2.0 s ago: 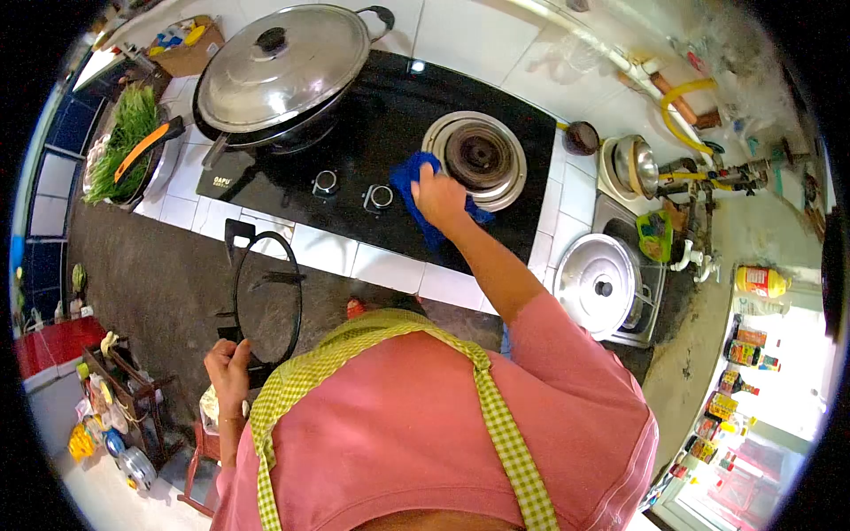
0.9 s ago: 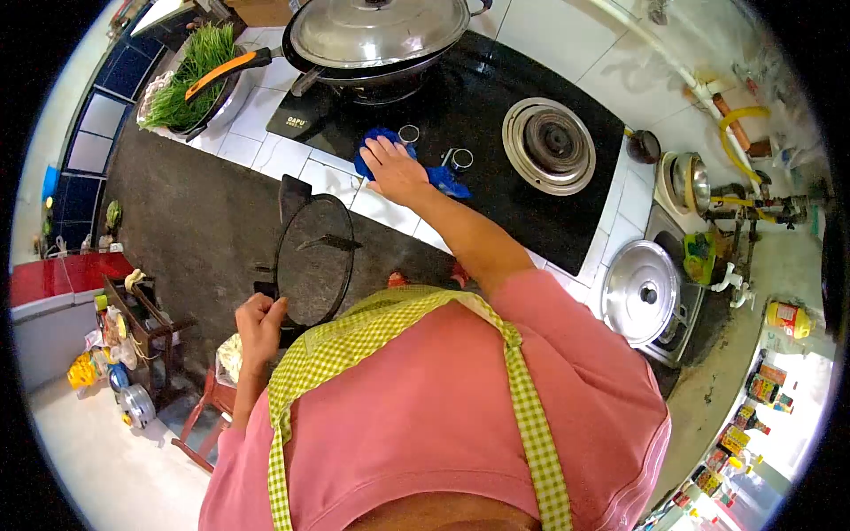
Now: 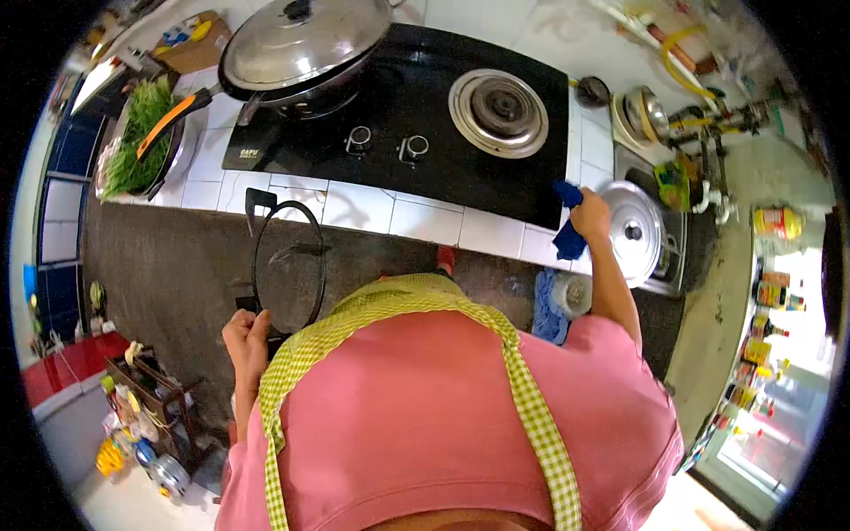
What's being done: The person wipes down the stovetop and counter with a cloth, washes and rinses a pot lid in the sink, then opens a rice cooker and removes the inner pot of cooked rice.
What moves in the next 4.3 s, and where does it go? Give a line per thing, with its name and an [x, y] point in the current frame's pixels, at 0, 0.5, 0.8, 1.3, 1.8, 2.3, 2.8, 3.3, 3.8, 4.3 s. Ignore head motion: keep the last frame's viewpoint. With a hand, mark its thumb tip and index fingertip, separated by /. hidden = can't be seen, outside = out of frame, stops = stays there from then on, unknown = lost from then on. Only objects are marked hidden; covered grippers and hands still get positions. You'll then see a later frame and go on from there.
blue cloth: [570, 223] [401, 115] [407, 71] [541, 66] [533, 78] [420, 27] [499, 48] [538, 60] [572, 109] [564, 177]
black burner grate: [288, 268] [300, 262] [314, 249] [409, 178] [417, 171] [425, 174] [447, 145] [462, 133] [555, 90] [573, 100]
left hand: [263, 316]/[254, 332] [279, 316]/[272, 337] [294, 307]/[290, 324] [376, 237]/[360, 256] [408, 226]/[399, 245] [420, 226]/[414, 244] [435, 198]/[424, 216] [439, 186]/[427, 201] [497, 109]/[480, 115] [522, 93]/[501, 92]
right hand: [575, 202]/[578, 196] [411, 116]/[411, 108] [405, 83]/[398, 70] [546, 65]/[550, 64] [523, 63]/[521, 63] [428, 25]/[419, 33] [510, 41]/[508, 57] [558, 43]/[549, 60] [559, 128]/[561, 114] [546, 219]/[547, 198]

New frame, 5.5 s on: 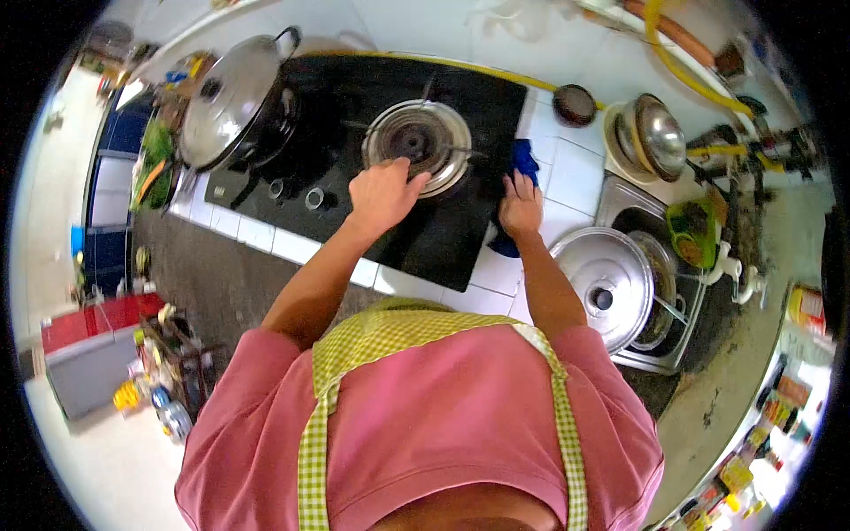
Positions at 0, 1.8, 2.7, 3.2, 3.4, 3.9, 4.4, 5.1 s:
blue cloth: [521, 173] [564, 193] [553, 246] [595, 177] [613, 193] [685, 166] [677, 178] [603, 233]
steel pot lid with black knob: [602, 289] [602, 289] [608, 221] hidden hidden hidden hidden hidden
left hand: [422, 176]/[403, 171] [567, 106]/[561, 112] [632, 211]/[640, 194] unknown
right hand: [500, 198]/[504, 176] [527, 211]/[550, 200] [531, 216]/[539, 196] [607, 190]/[621, 181] [623, 210]/[629, 211] [699, 165]/[698, 166] [658, 171]/[673, 165] [583, 250]/[594, 236]

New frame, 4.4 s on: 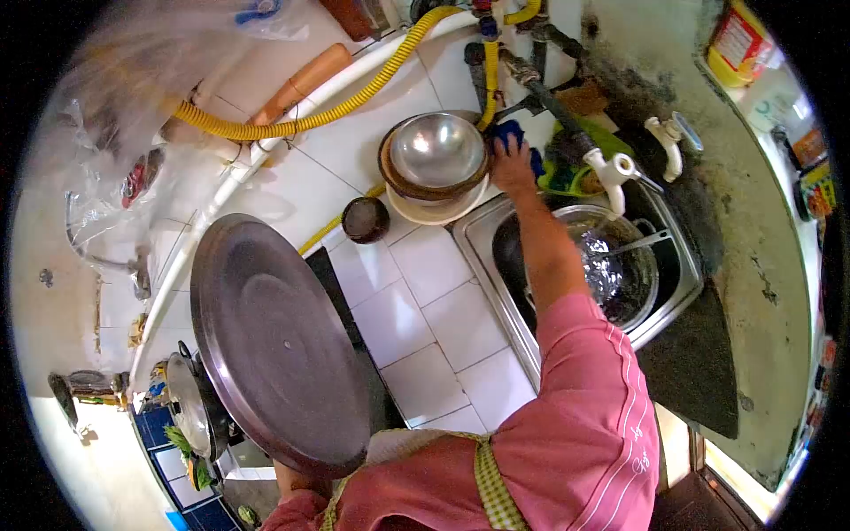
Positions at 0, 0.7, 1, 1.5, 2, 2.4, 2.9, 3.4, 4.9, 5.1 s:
blue cloth: [511, 141] [484, 288] [509, 324] [521, 120] [507, 136] [472, 227] [523, 370] [500, 269] [484, 255] [474, 281]
steel pot lid with black knob: hidden hidden [315, 378] [311, 365] [320, 361] [322, 364] [418, 353] [438, 368] [445, 379] [445, 379]
right hand: [490, 160]/[497, 136] [483, 319]/[479, 299] [514, 336]/[509, 324] [504, 133]/[517, 117] [496, 165]/[496, 142] [467, 262]/[466, 239] [485, 415]/[474, 403] [501, 242]/[499, 237] [467, 293]/[450, 290] [474, 301]/[457, 301]

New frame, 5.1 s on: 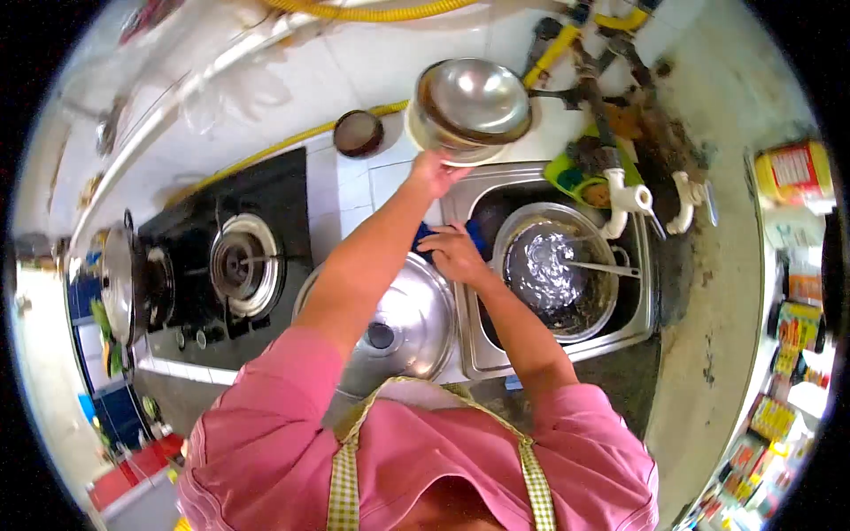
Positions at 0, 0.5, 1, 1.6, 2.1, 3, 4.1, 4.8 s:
blue cloth: [445, 235] [436, 181] [417, 182] [381, 195] [352, 173] [361, 308] [317, 375] [444, 371]
steel pot lid with black knob: [385, 325] [385, 325] [385, 325] [385, 325] [400, 364] [381, 402] [326, 452] [359, 433]
left hand: [449, 154]/[454, 146] [371, 141]/[329, 115] [381, 129]/[335, 127] [334, 360]/[316, 348] [330, 393]/[319, 395] [324, 415]/[328, 416] [304, 488]/[303, 495] [330, 467]/[317, 473]
right hand: [438, 254]/[421, 247] [398, 172]/[398, 146] [403, 197]/[399, 178] [344, 218]/[327, 214] [300, 165]/[287, 172] [345, 354]/[331, 347] [331, 394]/[318, 396] [453, 390]/[442, 371]

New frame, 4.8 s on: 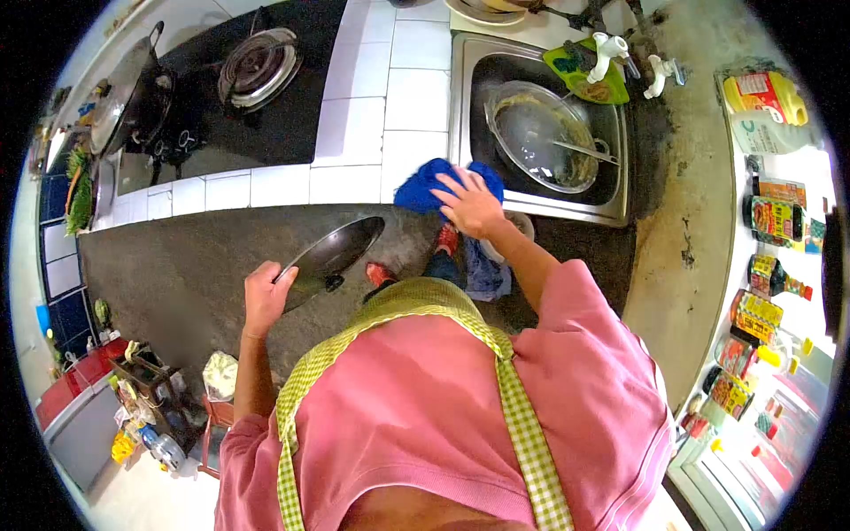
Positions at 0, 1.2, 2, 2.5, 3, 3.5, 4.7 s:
blue cloth: [442, 186] [508, 78] stops
steel pot lid with black knob: [328, 263] [497, 98] [524, 120] [529, 130] [530, 114] [523, 111] [524, 81]
tan scrubbing pad: hidden hidden [640, 53] [569, 81] [517, 82] [519, 40] [517, 90]
left hand: [292, 271]/[273, 282] [464, 67]/[469, 68] [521, 84]/[519, 83] [525, 113]/[530, 95] [519, 109]/[528, 96] [513, 79]/[523, 88] [496, 61]/[514, 75]
right hand: [448, 207]/[440, 187] [598, 117]/[595, 112] [626, 46]/[635, 51] [579, 89]/[573, 79] [530, 99]/[520, 85] [527, 56]/[524, 45] [522, 120]/[522, 106]

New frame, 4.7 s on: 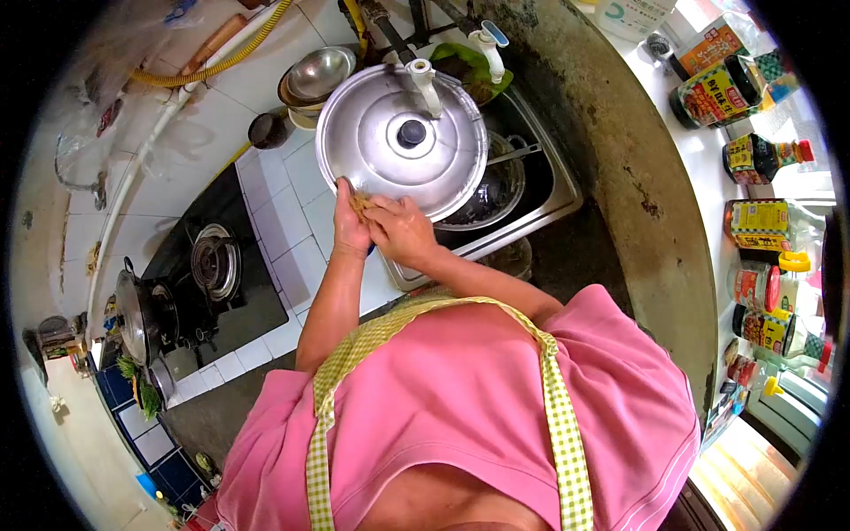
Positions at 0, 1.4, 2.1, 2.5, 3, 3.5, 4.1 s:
steel pot lid with black knob: [402, 143] [454, 135] [460, 137] [434, 164] [421, 176] [421, 167] [411, 153]
tan scrubbing pad: [360, 204] [550, 149] [557, 160] [455, 113] [419, 117] [490, 153] [461, 211]
left hand: [341, 179]/[367, 171] [393, 177]/[400, 170] [393, 141]/[403, 142] [394, 190]/[398, 168] [396, 212]/[395, 186] [390, 206]/[386, 180] [372, 181]/[375, 169]
right hand: [381, 225]/[373, 213] [524, 122]/[517, 123] [533, 128]/[531, 128] [471, 126]/[468, 115] [423, 123]/[412, 117] [490, 164]/[488, 155] [470, 211]/[460, 203]

